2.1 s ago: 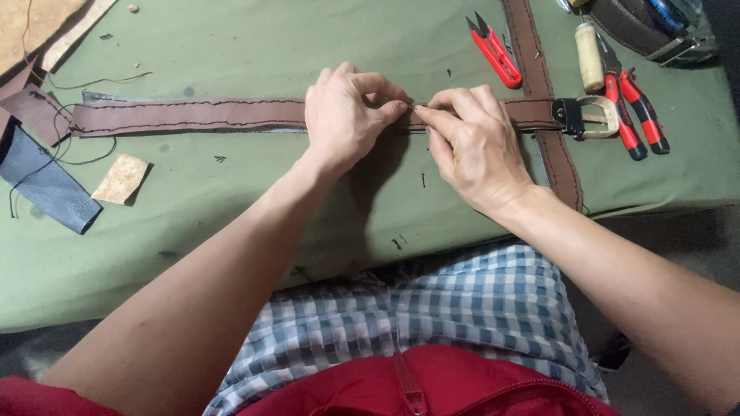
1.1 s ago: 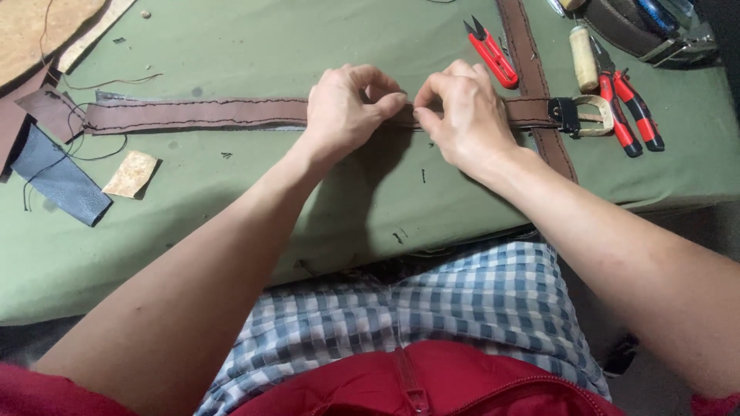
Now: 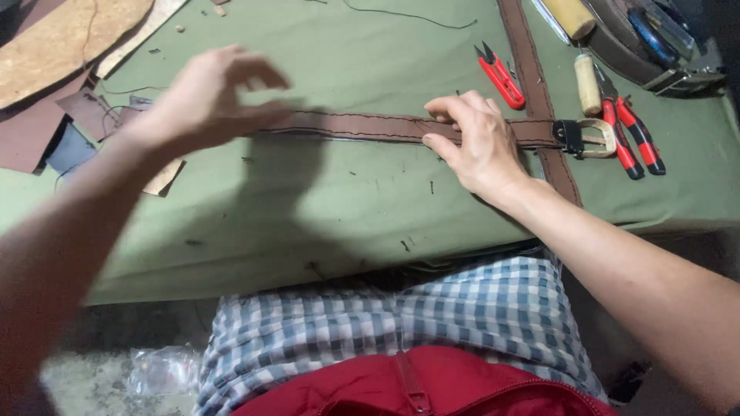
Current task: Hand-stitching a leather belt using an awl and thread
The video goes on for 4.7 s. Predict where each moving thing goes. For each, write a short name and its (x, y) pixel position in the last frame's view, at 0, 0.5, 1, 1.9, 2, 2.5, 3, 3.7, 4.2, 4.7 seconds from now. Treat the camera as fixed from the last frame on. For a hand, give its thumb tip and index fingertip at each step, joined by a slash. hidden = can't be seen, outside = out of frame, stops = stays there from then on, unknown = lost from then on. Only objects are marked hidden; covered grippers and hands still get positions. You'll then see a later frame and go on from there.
brown leather belt with buckle: (361, 127) (350, 123) (340, 124) (365, 69) (390, 75) (422, 130) (440, 130) (449, 130) (436, 132) (433, 133)
left hand: (296, 112)/(286, 91) (205, 131)/(218, 103) (208, 118)/(213, 107) (145, 63)/(162, 65) (178, 67)/(197, 74) (301, 133)/(314, 125) (290, 132)/(311, 123) (234, 88)/(246, 84) (180, 127)/(175, 128) (109, 98)/(117, 99)
right hand: (427, 139)/(429, 112) (425, 136)/(425, 118) (424, 138)/(422, 118) (541, 103)/(570, 114) (638, 79)/(664, 86) (420, 128)/(410, 104) (392, 145)/(402, 146) stops

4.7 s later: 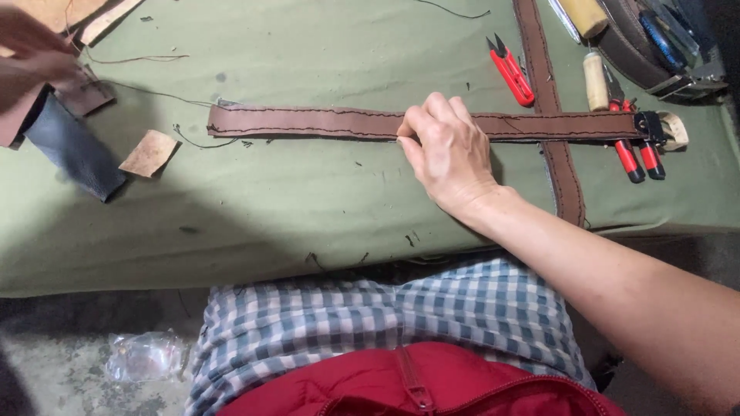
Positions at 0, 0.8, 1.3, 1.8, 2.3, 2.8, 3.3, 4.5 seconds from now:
brown leather belt with buckle: (446, 126) (449, 125) (458, 125) (452, 125) (456, 125) (454, 124) (456, 125) (464, 124)
left hand: (95, 66)/(104, 68) (70, 72)/(62, 71) (195, 114)/(198, 100) (176, 85)/(184, 68) (209, 146)/(212, 102) (219, 138)/(227, 104) (222, 140)/(230, 98) (345, 123)/(349, 108)

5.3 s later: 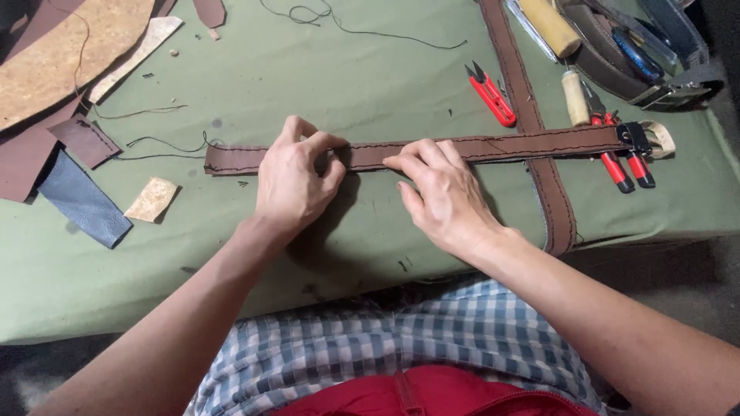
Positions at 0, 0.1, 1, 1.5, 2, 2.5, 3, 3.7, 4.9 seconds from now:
left hand: (333, 162)/(343, 147) (333, 161)/(343, 147) (334, 162)/(344, 149) (335, 163)/(342, 150) (332, 165)/(339, 153) (328, 150)/(334, 150) (334, 164)/(318, 147) (201, 160)/(218, 157) (217, 170)/(226, 163)
right hand: (404, 186)/(389, 167) (403, 187)/(390, 167) (402, 189)/(389, 169) (375, 175)/(360, 161) (375, 188)/(359, 167) (382, 194)/(359, 166) (389, 196)/(359, 165) (393, 200)/(361, 160) (383, 204)/(323, 153)

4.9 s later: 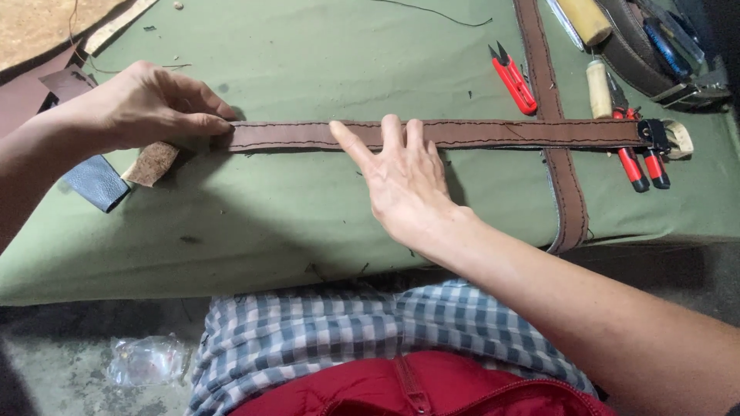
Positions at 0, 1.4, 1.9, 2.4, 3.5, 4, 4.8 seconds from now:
left hand: (225, 132)/(235, 125) (222, 121)/(229, 132) (236, 127)/(230, 130) (312, 150)/(315, 121) (305, 151)/(313, 124) (335, 151)/(327, 122) (340, 123)/(336, 123)
right hand: (396, 182)/(338, 123) (332, 146)/(330, 133) (337, 141)/(330, 134) (364, 124)/(349, 118) (372, 180)/(360, 145) (370, 183)/(358, 149) (372, 189)/(358, 151)

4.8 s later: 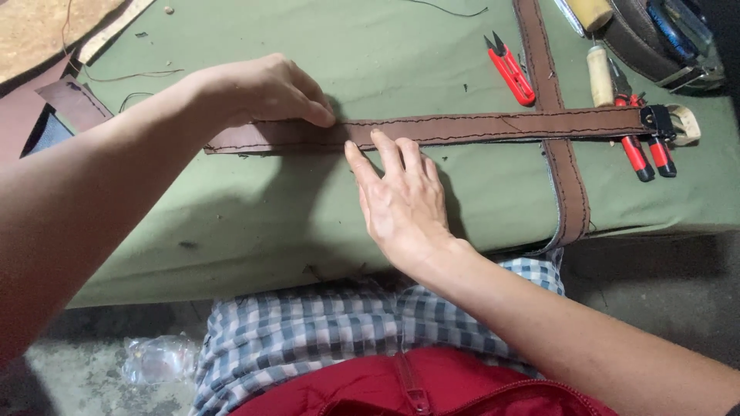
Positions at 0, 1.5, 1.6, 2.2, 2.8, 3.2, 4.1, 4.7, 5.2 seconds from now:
awl with pale wooden handle: (600, 75) (600, 75) (600, 75) (600, 75) (609, 58) (626, 53) (393, 185) (374, 173) (373, 160)
right hand: (367, 186)/(351, 148) (339, 123)/(347, 126) (341, 121)/(344, 124) (593, 58)/(593, 58) (577, 57)/(604, 66) (598, 54)/(597, 72) (370, 154)/(356, 158) (366, 142)/(360, 148) (366, 133)/(355, 143)

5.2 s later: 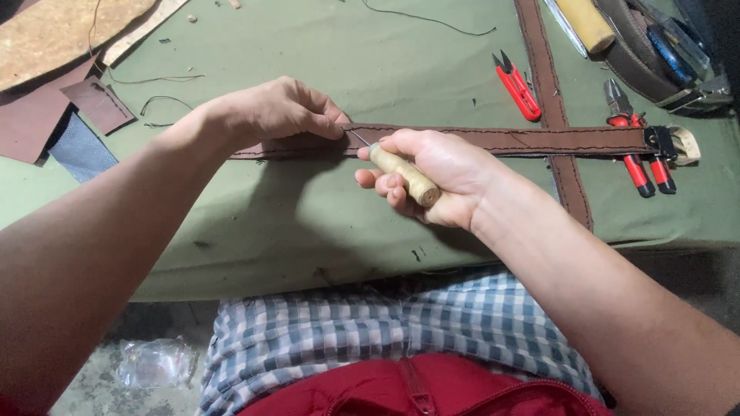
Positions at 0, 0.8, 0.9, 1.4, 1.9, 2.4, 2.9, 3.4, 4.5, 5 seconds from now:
brown leather belt with buckle: (462, 140) (465, 141) (466, 141) (469, 140) (468, 141) (468, 144) (488, 141) (471, 142) stops
awl with pale wooden handle: (401, 172) (397, 181) (400, 184) (397, 176) (392, 171) (361, 145) (425, 157) (364, 150) (395, 194) (397, 176)
right hand: (385, 146)/(372, 155) (376, 149)/(366, 157) (376, 151)/(367, 159) (379, 148)/(363, 157) (369, 141)/(356, 150) (365, 183)/(379, 159) (376, 137)/(374, 136) (363, 177)/(372, 172) (371, 151)/(367, 160) (378, 147)/(372, 155)

